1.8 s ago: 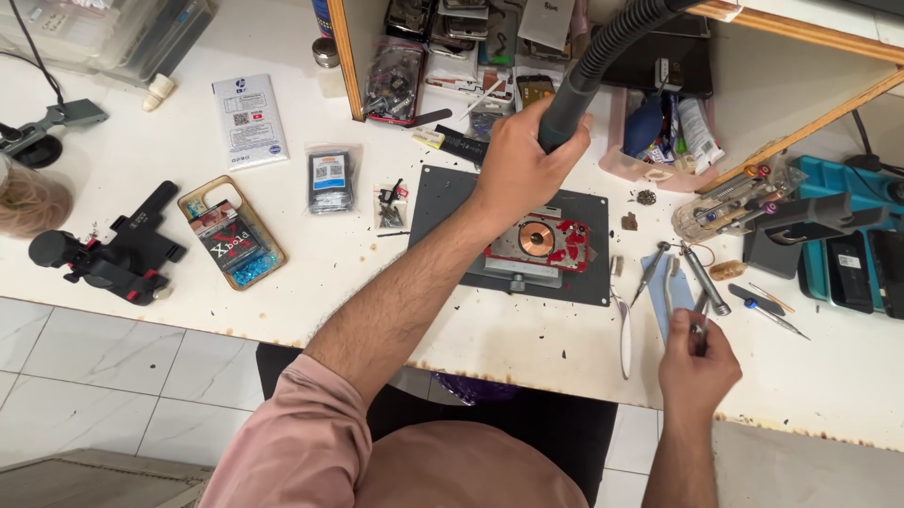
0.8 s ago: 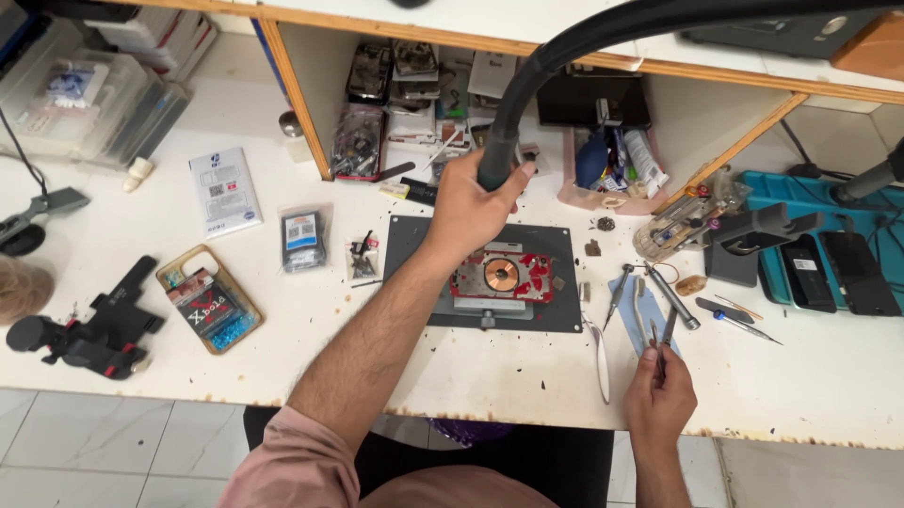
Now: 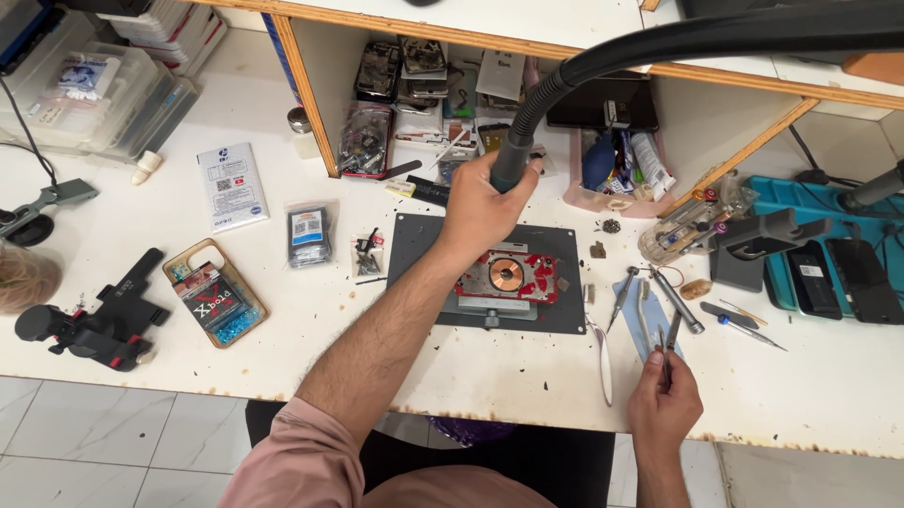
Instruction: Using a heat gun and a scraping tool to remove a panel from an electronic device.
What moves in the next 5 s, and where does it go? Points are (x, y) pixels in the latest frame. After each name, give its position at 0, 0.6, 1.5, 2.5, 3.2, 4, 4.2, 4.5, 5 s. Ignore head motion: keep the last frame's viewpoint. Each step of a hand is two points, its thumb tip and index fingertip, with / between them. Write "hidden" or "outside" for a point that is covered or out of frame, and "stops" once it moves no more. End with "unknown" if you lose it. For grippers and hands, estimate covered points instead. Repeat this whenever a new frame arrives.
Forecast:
black heat gun with hose: (507, 167) (509, 167) (512, 167) (510, 166) (518, 170) (528, 169) (523, 171) (525, 169) (505, 166)
left hand: (538, 166)/(528, 188) (538, 165)/(536, 181) (544, 166)/(515, 196) (541, 164)/(539, 180) (551, 169)/(532, 194) (560, 171)/(531, 198) (552, 169)/(522, 198) (556, 168)/(518, 198) (534, 164)/(538, 159)

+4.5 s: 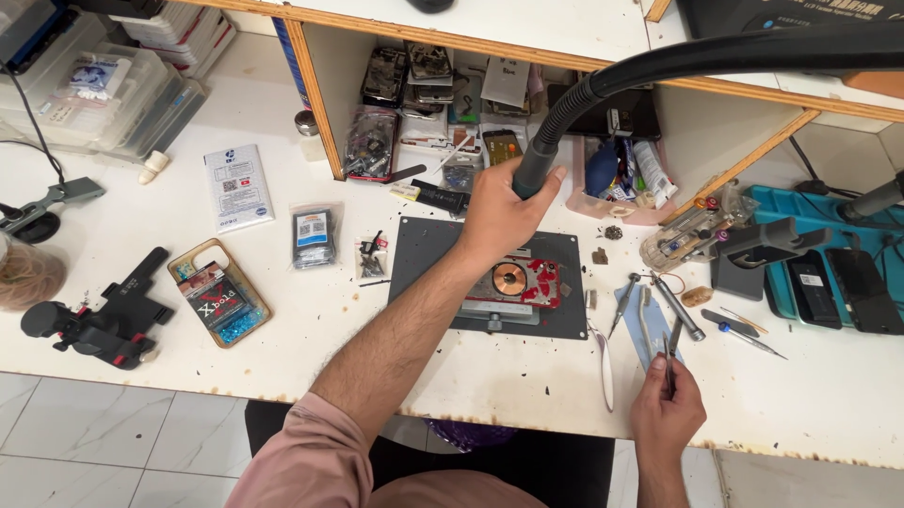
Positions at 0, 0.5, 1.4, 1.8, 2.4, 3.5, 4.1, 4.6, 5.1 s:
black heat gun with hose: (531, 174) (511, 170) (511, 172) (526, 176) (512, 174) (519, 179) (521, 180) (528, 183) (529, 183)
left hand: (562, 173)/(524, 202) (540, 168)/(544, 164) (543, 172)/(544, 167) (561, 177)/(523, 204) (545, 175)/(545, 169) (552, 179)/(519, 206) (552, 180)/(536, 200) (560, 182)/(532, 206) (561, 184)/(523, 210)

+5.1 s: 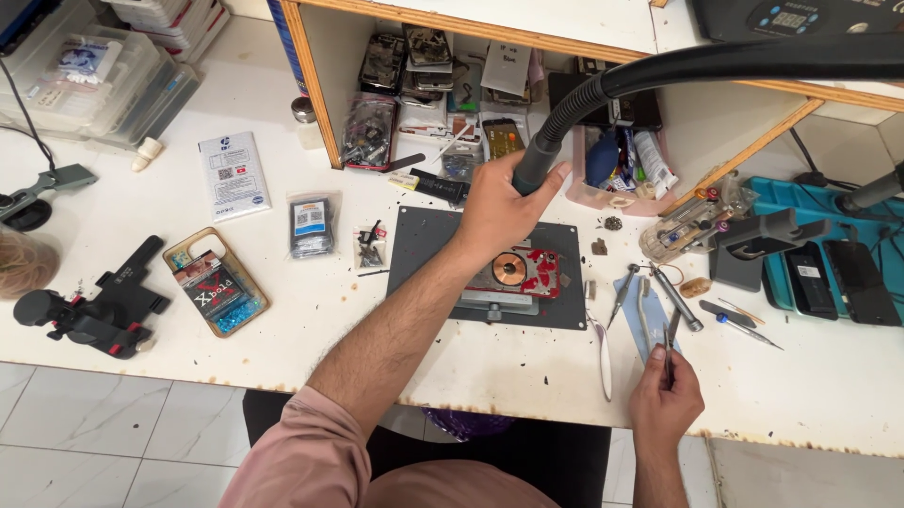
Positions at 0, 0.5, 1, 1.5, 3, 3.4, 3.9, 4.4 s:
black heat gun with hose: (533, 169) (517, 165) (527, 167) (527, 166) (512, 162) stops
left hand: (565, 170)/(526, 198) (549, 163)/(536, 179) (560, 168)/(541, 190) (561, 168)/(542, 192) (543, 162)/(539, 167) (534, 162)/(534, 163) (541, 166)/(536, 175) (539, 165)/(534, 171)

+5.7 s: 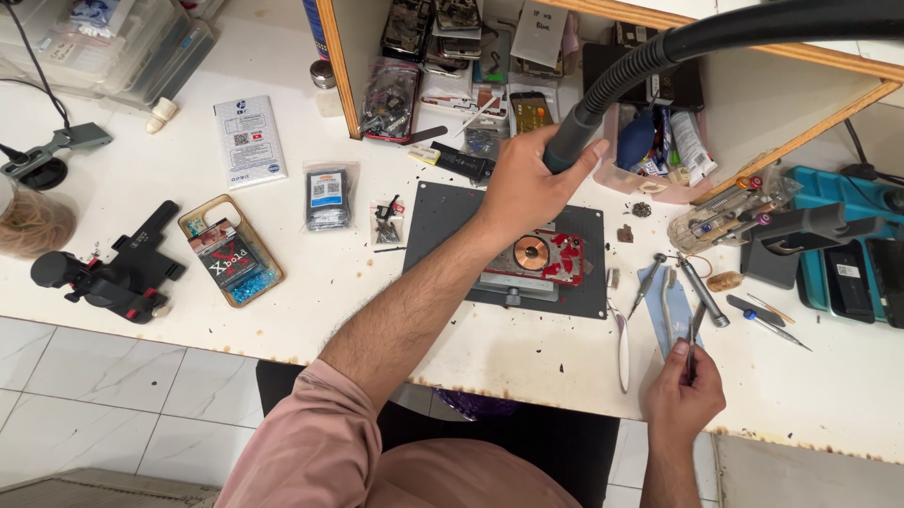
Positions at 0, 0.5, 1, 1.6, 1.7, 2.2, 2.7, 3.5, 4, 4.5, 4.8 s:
black heat gun with hose: (566, 145) (568, 146) (560, 146) (559, 147) (563, 149) (561, 145) (659, 239) outside (880, 212) (853, 219) (823, 220)
thin metal scraping tool: (691, 357) (690, 358) (690, 359) (689, 358) (690, 358) (690, 358) (793, 333) outside outside outside (832, 264)
left hand: (601, 151)/(584, 168) (606, 149)/(587, 167) (597, 147)/(569, 170) (595, 150)/(567, 173) (599, 152)/(562, 177) (597, 150)/(580, 168) (670, 251)/(656, 238) (555, 297)/(551, 298) (509, 288)/(494, 308) (499, 279)/(492, 310) (502, 289)/(485, 318)
right hand: (685, 346)/(682, 344) (685, 347)/(682, 343) (684, 347)/(682, 345) (683, 345)/(680, 344) (684, 345)/(684, 344) (685, 345)/(685, 344) (714, 291)/(753, 252) outside outside outside (804, 237)/(815, 237)

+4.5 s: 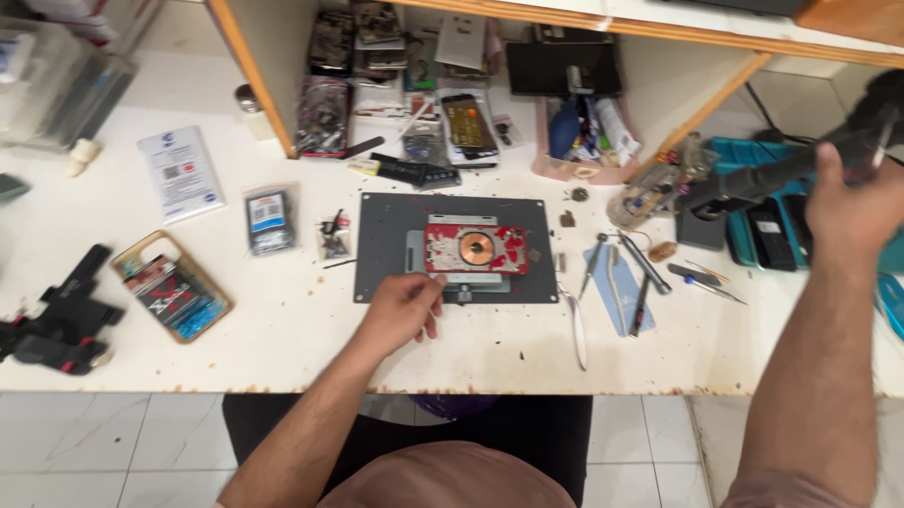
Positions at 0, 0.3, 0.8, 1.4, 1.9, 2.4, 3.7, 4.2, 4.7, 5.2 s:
black heat gun with hose: (763, 181) (733, 187) stops
thin metal scraping tool: (883, 144) (744, 224) (478, 246) (466, 248) (467, 248) (465, 248) (464, 246) (489, 252) (468, 251) (467, 250)
left hand: (445, 279)/(442, 310) (450, 288)/(436, 319) (467, 281)/(467, 286) (466, 271)/(471, 287) stops
right hand: (827, 143)/(849, 162) (717, 203)/(727, 201) (498, 257)/(486, 246) (490, 264)/(471, 251) (492, 268)/(471, 254) (494, 268)/(471, 253) (489, 266)/(468, 249) (500, 261)/(497, 259) (485, 258)/(474, 244) (494, 269)/(474, 253)

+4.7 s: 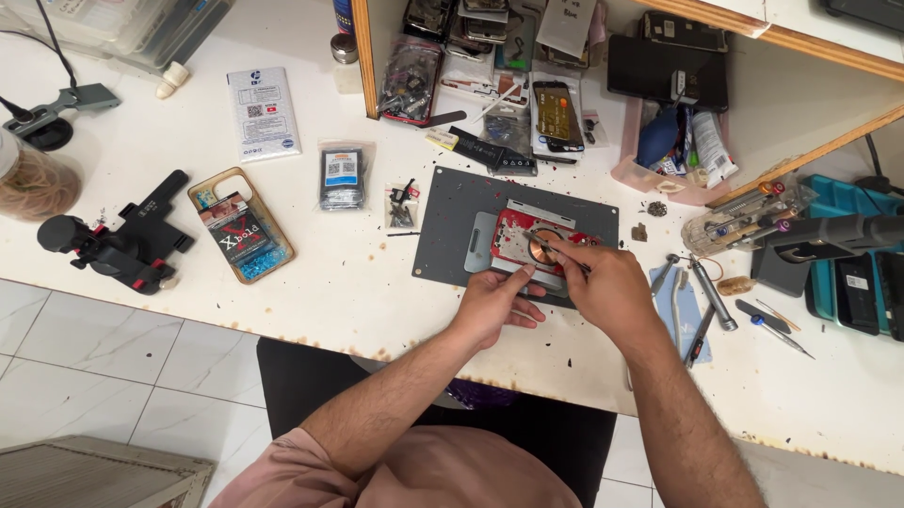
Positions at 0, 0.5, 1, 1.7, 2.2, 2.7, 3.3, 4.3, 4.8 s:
right hand: (563, 258)/(553, 241) (565, 270)/(546, 249) (568, 266)/(550, 246) (570, 266)/(548, 246) (566, 267)/(544, 245) (564, 273)/(547, 249) (553, 281)/(542, 247) (557, 279)/(542, 245) (558, 266)/(544, 250)

